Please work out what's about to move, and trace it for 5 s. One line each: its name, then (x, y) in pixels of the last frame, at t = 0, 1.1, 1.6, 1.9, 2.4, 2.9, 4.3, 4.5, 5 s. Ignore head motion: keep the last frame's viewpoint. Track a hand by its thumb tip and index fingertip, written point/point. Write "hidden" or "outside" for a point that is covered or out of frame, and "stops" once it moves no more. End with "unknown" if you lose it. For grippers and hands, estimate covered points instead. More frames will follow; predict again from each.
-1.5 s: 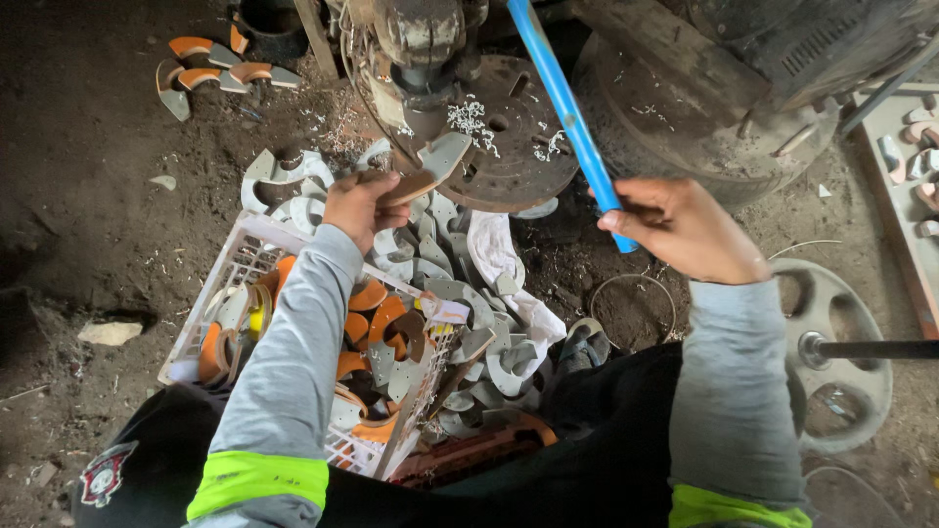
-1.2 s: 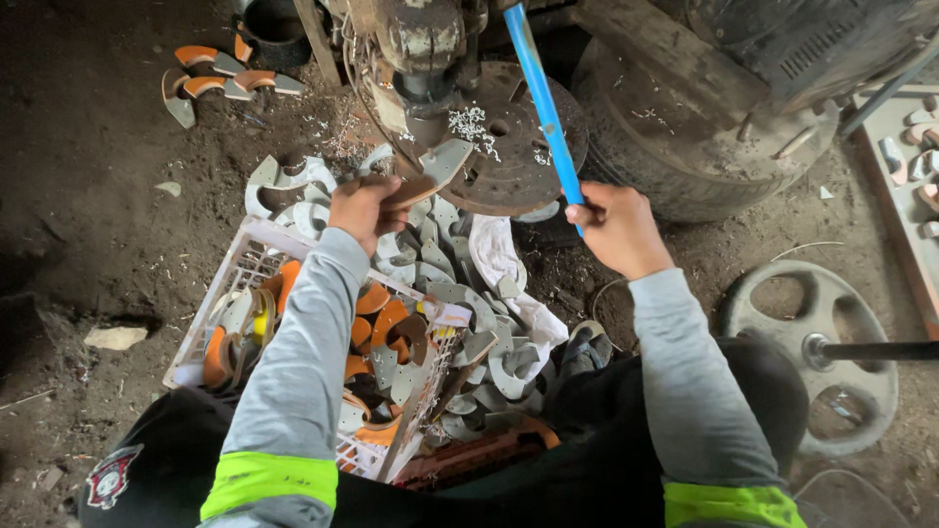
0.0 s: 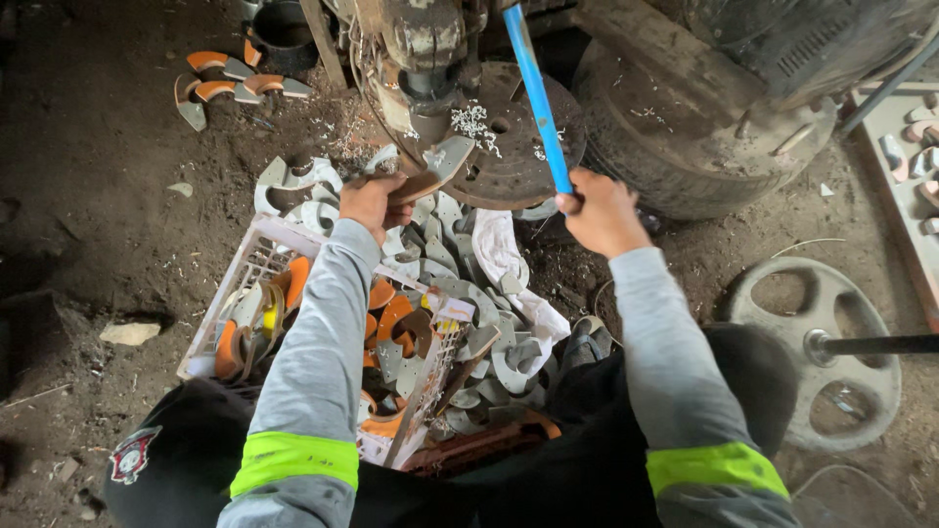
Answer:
blue drill press lever: (538, 103) (568, 119) (554, 113) (549, 106) (566, 119) (567, 124) (563, 125) (555, 118) (566, 121)
curved gray and brown piece: (430, 173) (419, 168) (419, 169) (418, 165) (413, 169) (396, 188) stops
left hand: (400, 174)/(402, 180) (390, 168)/(392, 173) (392, 168)/(393, 173) (390, 166)/(390, 170) (386, 167)/(390, 172) (366, 189)/(365, 194) stops
right hand: (568, 189)/(576, 186) (589, 210)/(595, 214) (580, 196)/(594, 199) (577, 196)/(588, 194) (588, 207)/(603, 214) (599, 209)/(604, 212) (584, 211)/(591, 215) (573, 207)/(585, 208) (590, 214)/(601, 223)

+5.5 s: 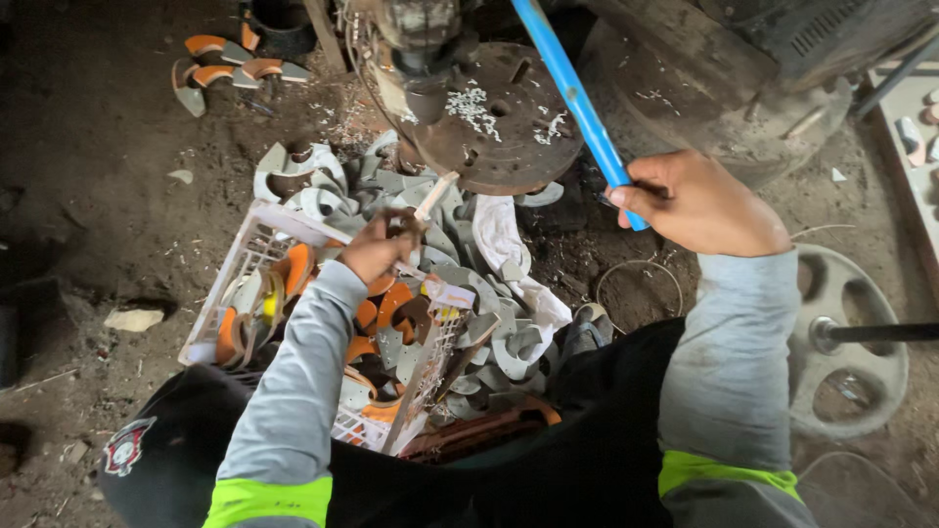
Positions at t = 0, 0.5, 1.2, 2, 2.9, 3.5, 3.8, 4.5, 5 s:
curved gray and brown piece: (420, 214) (427, 162) (425, 154) (424, 145) (399, 160) (400, 169) (397, 169) (53, 325) hidden
left hand: (408, 244)/(407, 222) (422, 165)/(429, 170) (421, 156)/(425, 157) (418, 149)/(415, 151) (390, 160)/(392, 165) (391, 169)/(396, 173) (385, 168)/(388, 176) (222, 177)/(213, 191) (180, 231)/(154, 219)
right hand: (617, 197)/(617, 199) (617, 198)/(623, 201) (608, 202)/(612, 204) (611, 208)/(613, 212) (613, 202)/(616, 205) (603, 204)/(608, 205) (589, 206)/(602, 215) (605, 193)/(609, 195) (607, 194)/(610, 197)

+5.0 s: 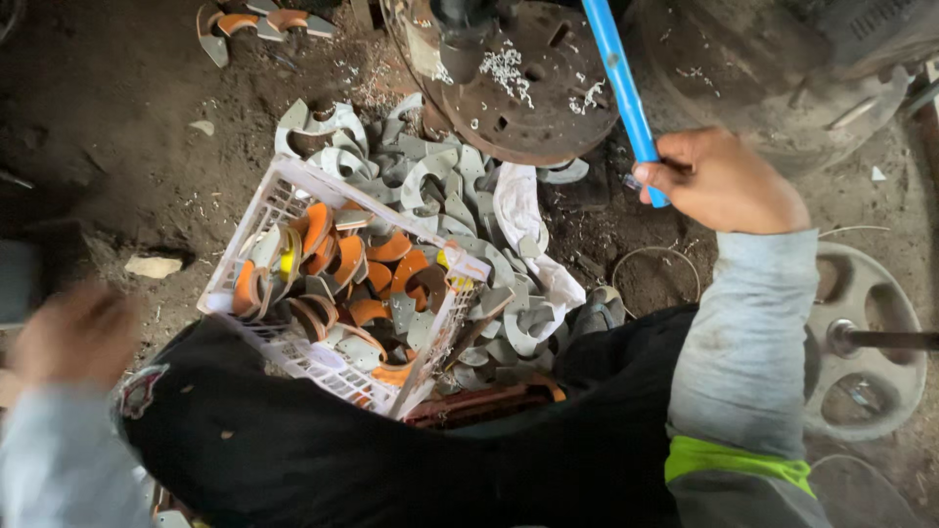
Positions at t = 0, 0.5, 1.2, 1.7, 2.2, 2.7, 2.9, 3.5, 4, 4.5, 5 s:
blue drill press lever: (624, 91) (600, 73) (620, 75) (628, 80) (622, 85) (617, 87) (599, 84) (587, 82) (630, 84) (624, 86) (589, 79)
curved gray and orange piece: (246, 286) (276, 260) (432, 306) (488, 198) (457, 113) (459, 115) (460, 115) (460, 116) (457, 114) (449, 106) (448, 108)
left hand: (193, 184)/(166, 170) (285, 264)/(278, 237) (462, 274)/(448, 265) (477, 213)/(476, 188) (449, 139)/(440, 107) (451, 144)/(444, 111) (451, 142)/(445, 110) (449, 140)/(443, 109) (446, 138)/(441, 108) (438, 130)/(430, 100) (436, 133)/(431, 102)
right hand: (641, 172)/(642, 176) (628, 180)/(640, 188) (640, 171)/(655, 179) (645, 171)/(659, 178) (641, 173)/(651, 181) (647, 180)/(648, 183) (601, 170)/(609, 175) (605, 170)/(617, 175) (649, 177)/(652, 182) (647, 177)/(649, 180) (599, 161)/(614, 166)

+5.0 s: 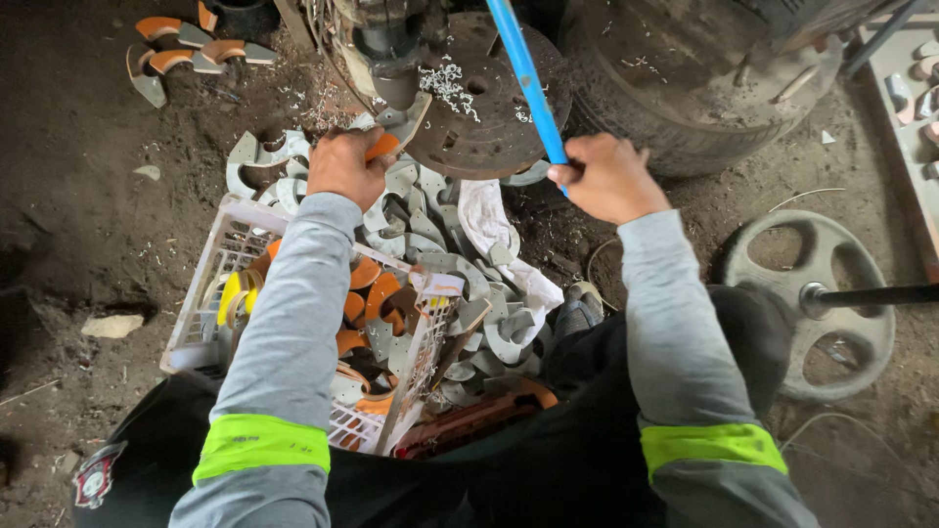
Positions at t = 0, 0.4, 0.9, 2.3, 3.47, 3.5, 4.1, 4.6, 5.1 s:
blue drill press lever: (531, 91) (524, 79) (519, 87) (542, 89) (556, 85) (558, 84) (555, 85) (554, 87) (551, 78)
curved gray and orange piece: (396, 135) (396, 133) (390, 145) (378, 159) (373, 170) (375, 176) (438, 224) (447, 235) (464, 272)
left hand: (390, 159)/(382, 129) (392, 160)/(381, 130) (380, 160)/(377, 132) (374, 189)/(365, 157) (370, 199)/(361, 166) (371, 203)/(361, 170) (417, 257)/(432, 209) (445, 254)/(451, 205) (466, 284)/(481, 245)
right hand: (553, 170)/(568, 173) (548, 172)/(563, 177) (542, 181)/(561, 181) (560, 187)/(570, 192) (605, 182)/(614, 187) (613, 179)/(621, 184) (594, 180)/(606, 188) (593, 179)/(603, 181) (593, 177)/(612, 182)

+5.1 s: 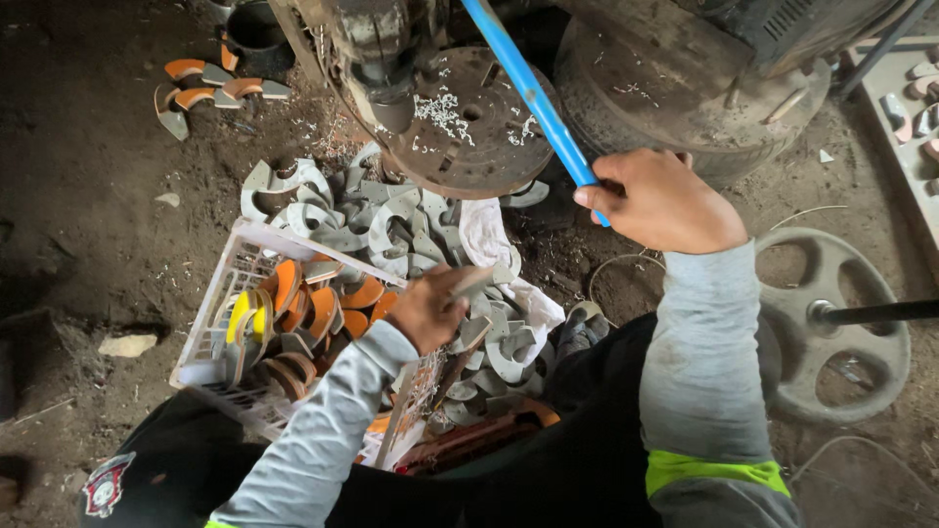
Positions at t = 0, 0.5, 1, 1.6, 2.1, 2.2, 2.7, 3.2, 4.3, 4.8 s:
blue drill press lever: (537, 104) (540, 112) (549, 126) (556, 132) (550, 123) (546, 123) (549, 120) (536, 109) (516, 110) (511, 101)
curved gray and orange piece: (462, 289) (481, 314) hidden hidden hidden hidden hidden hidden hidden hidden
curved gray and yellow piece: (236, 320) (236, 320) (236, 320) (236, 320) (267, 310) (265, 314) (387, 285) (401, 177) (407, 164) (403, 166)
left hand: (464, 301)/(478, 263) (491, 327)/(505, 295) (196, 386)/(169, 361) (180, 310)/(176, 288) (275, 284)/(257, 272) (268, 287)/(248, 279) (379, 323)/(397, 298) (398, 201)/(386, 195) (402, 190)/(394, 162) (400, 191)/(393, 164)
right hand: (580, 195)/(600, 200) (578, 196)/(594, 201) (578, 194)/(584, 192) (585, 200)/(591, 200) (581, 197)/(591, 198) (578, 197)/(596, 198) (585, 197)/(588, 193) (583, 195)/(589, 195) (539, 187)/(547, 188) (539, 189)/(554, 190)

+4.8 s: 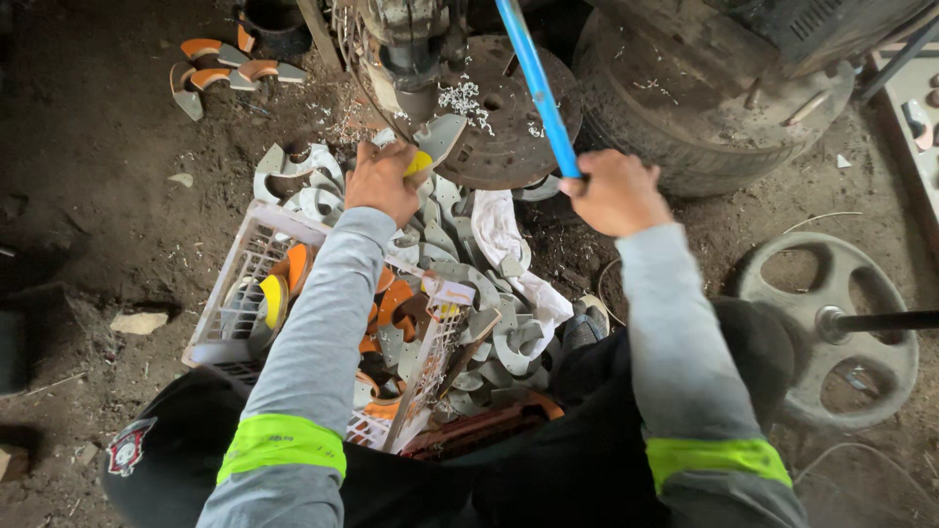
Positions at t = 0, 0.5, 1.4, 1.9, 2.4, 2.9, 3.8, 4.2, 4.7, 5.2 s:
blue drill press lever: (540, 94) (568, 97) (571, 112) (571, 112) (564, 103) (559, 96) (544, 94) (560, 90) (549, 95) (556, 89)
curved gray and yellow piece: (428, 154) (424, 152) (415, 150) (418, 150) (414, 149) (410, 150) (406, 150) (398, 159) stops
left hand: (421, 180)/(415, 152) (419, 176)/(410, 150) (408, 169)/(402, 146) (411, 169)/(406, 146) (406, 172)/(404, 153) (404, 174)/(402, 152) (399, 171)/(399, 153) (390, 186)/(385, 159) (390, 190)/(381, 165) (389, 185)/(377, 161)
right hand: (562, 184)/(577, 186) (596, 193)/(603, 195) (599, 197)/(607, 200) (600, 198)/(607, 200) (601, 198)/(609, 199) (605, 197)/(612, 198) (583, 196)/(591, 196) (598, 189)/(602, 192) (588, 194)/(594, 196) (587, 189)/(594, 192)

